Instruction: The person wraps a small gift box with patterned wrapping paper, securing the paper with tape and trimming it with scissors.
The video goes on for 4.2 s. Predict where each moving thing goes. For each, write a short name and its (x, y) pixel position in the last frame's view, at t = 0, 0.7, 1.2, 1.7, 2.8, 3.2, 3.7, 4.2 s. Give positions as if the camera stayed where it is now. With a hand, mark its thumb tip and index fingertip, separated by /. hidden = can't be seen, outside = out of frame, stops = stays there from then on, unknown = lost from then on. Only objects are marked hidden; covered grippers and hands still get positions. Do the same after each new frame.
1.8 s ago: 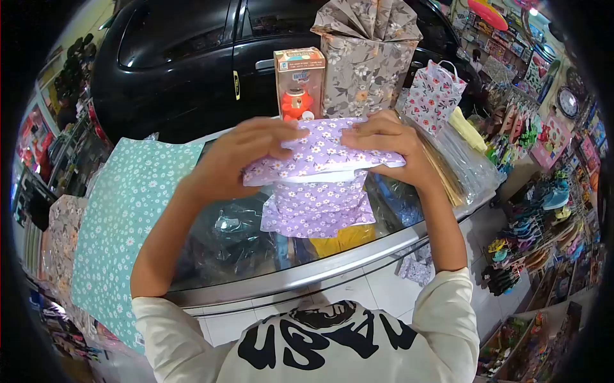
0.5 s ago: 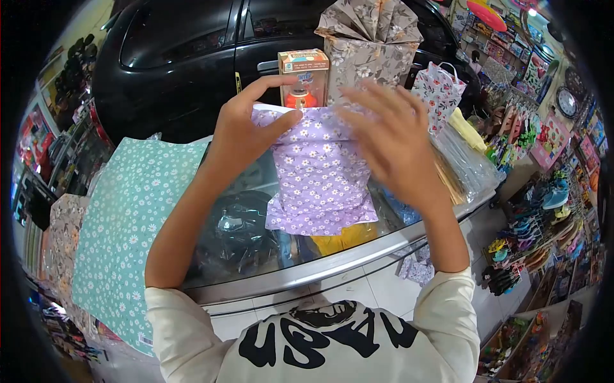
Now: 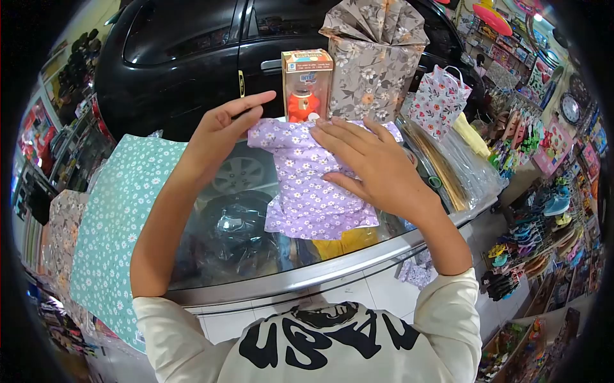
purple floral wrapped gift: (319, 178) (319, 179) (332, 179) (311, 188) (306, 174) (309, 175) (314, 179) (314, 185)
left hand: (265, 115)/(273, 96) (301, 180)/(287, 131) (346, 193)/(334, 130) (307, 180)/(317, 132) (315, 179)/(303, 169) (319, 171)/(312, 158) (322, 173)/(318, 170) (330, 184)/(321, 174)
right hand: (328, 177)/(317, 134) (338, 176)/(343, 125) (377, 178)/(392, 112) (375, 187)/(356, 159) (324, 173)/(318, 148) (339, 176)/(334, 148) (339, 175)/(334, 154) (344, 169)/(335, 159)

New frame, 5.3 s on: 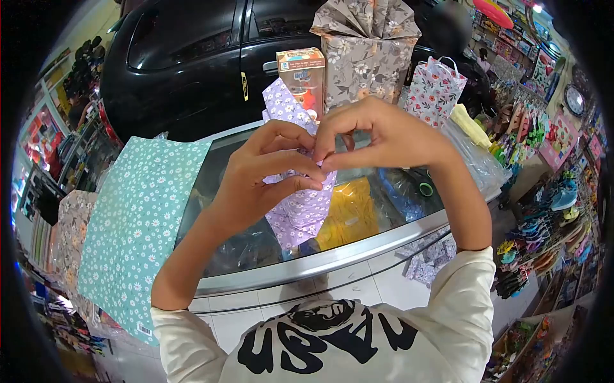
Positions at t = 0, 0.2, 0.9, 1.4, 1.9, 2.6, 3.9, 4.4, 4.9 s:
left hand: (316, 188)/(321, 174) (313, 183)/(319, 165) (309, 168)/(311, 152) (307, 166)/(311, 151) (310, 168)/(313, 154) (310, 160)/(309, 149) (302, 181)/(306, 169) (306, 187)/(303, 174) (296, 173)/(297, 159)
right hand: (331, 169)/(323, 164) (329, 162)/(319, 155) (336, 162)/(331, 142) (332, 167)/(337, 149) (341, 158)/(334, 132) (335, 158)/(328, 124) (329, 169)/(307, 118) (327, 172)/(287, 127) (319, 179)/(298, 145)

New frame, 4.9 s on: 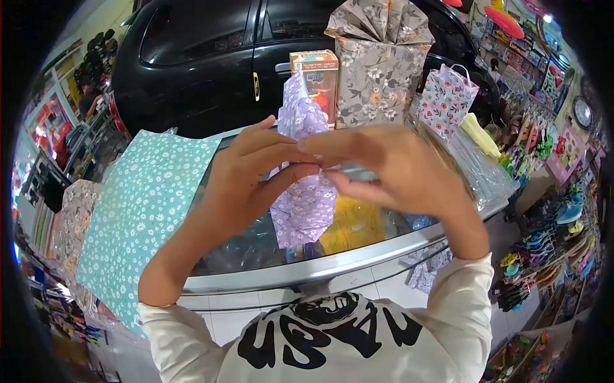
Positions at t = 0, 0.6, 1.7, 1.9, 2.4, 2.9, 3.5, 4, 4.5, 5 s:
left hand: (306, 174)/(309, 160) (310, 181)/(311, 156) (311, 189)/(321, 172) (310, 189)/(324, 172) (302, 177)/(306, 142) (307, 192)/(310, 174) (315, 186)/(325, 172) (305, 189)/(314, 178) (309, 192)/(316, 179) (312, 171)/(313, 152)
right hand: (330, 180)/(310, 144) (331, 176)/(330, 163) (334, 180)/(335, 164) (334, 181)/(333, 166) (338, 188)/(331, 173) (332, 184)/(325, 166) (341, 194)/(332, 180) (336, 205)/(329, 187) (333, 199)/(328, 185) (322, 157)/(323, 150)

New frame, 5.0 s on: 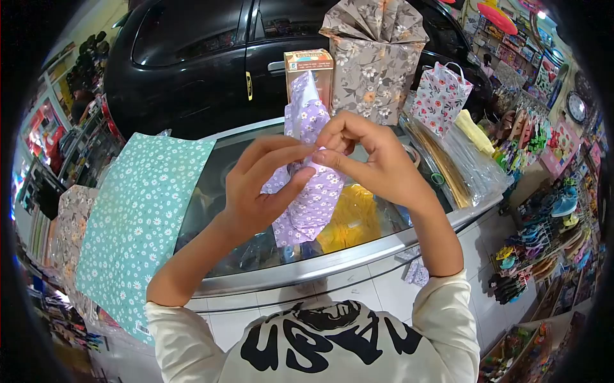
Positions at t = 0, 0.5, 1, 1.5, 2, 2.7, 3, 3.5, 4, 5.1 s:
purple floral wrapped gift: (309, 169) (306, 158) (308, 163) (307, 164) (299, 167) (314, 164) (313, 166) (311, 163) (312, 155) (298, 154)
left hand: (311, 171)/(312, 154) (301, 175)/(314, 159) (285, 155)/(310, 140) (296, 163)/(323, 146) (300, 160)/(319, 129) (313, 166)/(312, 148) (317, 151)/(315, 140) (313, 133)/(310, 124) (305, 123)/(301, 117) (265, 128)/(265, 124)
right hand: (321, 158)/(322, 150) (325, 189)/(327, 166) (335, 190)/(334, 158) (332, 188)/(340, 157) (329, 182)/(337, 150) (349, 192)/(346, 161) (349, 189)/(348, 156) (352, 169)/(348, 138) (345, 159)/(337, 130) (337, 170)/(331, 140)

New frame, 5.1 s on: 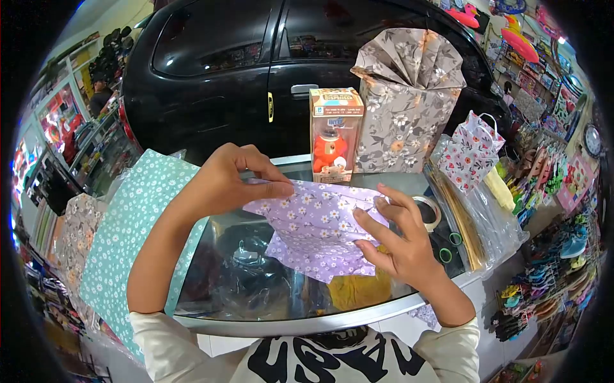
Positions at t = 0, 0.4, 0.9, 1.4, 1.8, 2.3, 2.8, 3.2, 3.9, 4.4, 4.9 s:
purple floral wrapped gift: (319, 228) (320, 229) (321, 232) (329, 231) (326, 223) (332, 227) (330, 231) (332, 232) (332, 231) (339, 232) (339, 231)
left hand: (285, 196)/(285, 189) (301, 212)/(310, 190) (301, 204)/(290, 200) (321, 218)/(328, 174) (321, 228)/(331, 176) (291, 211)/(296, 167) (281, 216)/(282, 187) (306, 226)/(336, 193) (310, 232)/(337, 210) (336, 260)/(365, 201) (326, 248)/(360, 199)
right hand: (358, 243)/(355, 217) (358, 243)/(356, 217) (356, 248)/(355, 222) (358, 238)/(359, 212) (358, 222)/(365, 202) (375, 209)/(372, 187) (380, 219)/(376, 197) (377, 214)/(374, 194) (377, 219)/(364, 194) (378, 225)/(383, 194) (387, 222)/(389, 183)

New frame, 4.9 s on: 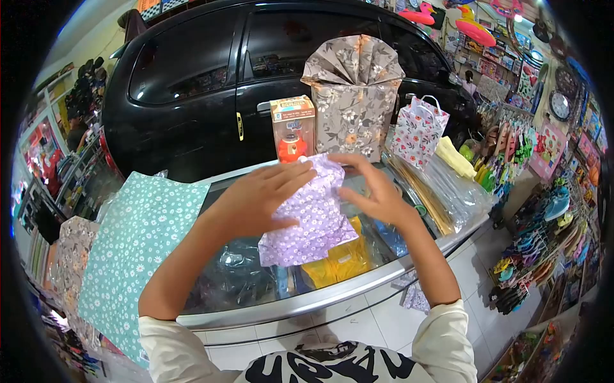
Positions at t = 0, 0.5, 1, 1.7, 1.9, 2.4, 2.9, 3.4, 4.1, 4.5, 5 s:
purple floral wrapped gift: (305, 212) (295, 205) stops
roll of clear tape: (383, 193) (381, 194) (375, 218) (379, 267) (394, 238) (398, 221) (406, 226) (401, 228) (401, 228) (393, 228) (382, 245)
black and green scissors: (411, 212) (411, 212) (411, 212) (411, 212) (411, 212) (411, 212) (408, 219) (438, 198) (439, 210) (441, 203) (424, 222)
left hand: (294, 223)/(314, 175) (280, 207)/(303, 166) (331, 270)/(325, 234) (369, 281)/(368, 275) (395, 264)/(397, 255) (405, 234)/(406, 188) (406, 226)/(412, 180) (400, 227)/(399, 177) (400, 230)/(401, 178) (398, 233)/(405, 183) (391, 226)/(406, 183)
right hand: (341, 192)/(337, 160) (385, 214)/(387, 193) (387, 245)/(391, 234) (366, 290)/(376, 281) (381, 244)/(384, 239) (394, 242)/(390, 224) (413, 228)/(414, 215) (445, 218)/(443, 198) (456, 233)/(453, 208) (460, 220)/(459, 203) (433, 239)/(438, 223)

